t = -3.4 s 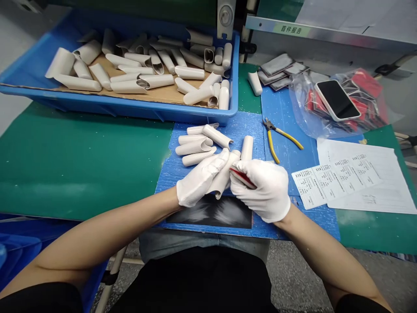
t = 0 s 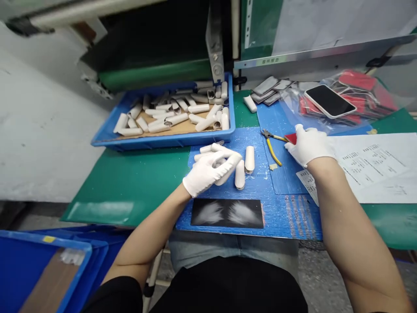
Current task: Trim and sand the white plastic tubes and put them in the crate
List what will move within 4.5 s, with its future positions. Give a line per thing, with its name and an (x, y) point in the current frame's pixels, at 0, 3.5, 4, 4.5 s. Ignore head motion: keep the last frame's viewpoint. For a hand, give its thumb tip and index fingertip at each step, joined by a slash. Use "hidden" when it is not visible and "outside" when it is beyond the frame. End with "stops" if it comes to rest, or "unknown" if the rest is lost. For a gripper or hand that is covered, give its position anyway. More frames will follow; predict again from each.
red sandpaper sheet: (291, 138) (320, 134) stops
yellow-handled cutting pliers: (272, 142) (279, 136) (281, 129) (241, 154)
bunch of white plastic tubes: (225, 154) (234, 163) stops
bunch of white plastic tubes: hidden hidden (190, 126) (205, 147)
right hand: (284, 144)/(295, 133) (281, 145)/(283, 142) (282, 140)/(284, 131) (252, 159)/(243, 136)

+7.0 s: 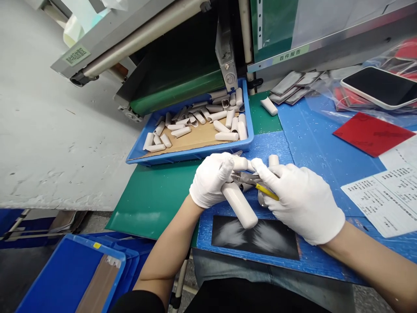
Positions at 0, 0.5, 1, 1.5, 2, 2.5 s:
yellow-handled cutting pliers: (259, 184) (287, 154) (313, 150) stops
bunch of white plastic tubes: (238, 198) (242, 193) (247, 187) (245, 175) (251, 189) (249, 170)
right hand: (267, 183)/(253, 158) (286, 159)/(283, 137) (282, 150)/(295, 117) (261, 190)/(257, 176) (256, 194)/(238, 174) (257, 182)/(256, 179)

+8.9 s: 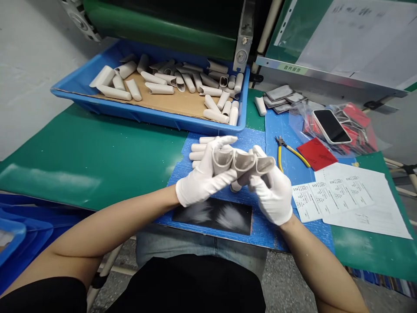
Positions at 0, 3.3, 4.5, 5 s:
yellow-handled cutting pliers: (287, 150) (288, 141) (282, 141) (283, 141)
left hand: (240, 173)/(239, 142) (167, 93)/(162, 82) (191, 90)/(190, 81) (200, 97)/(195, 89)
right hand: (248, 172)/(250, 147) (292, 153)/(289, 150) (291, 151)/(287, 150) (295, 150)/(289, 149)

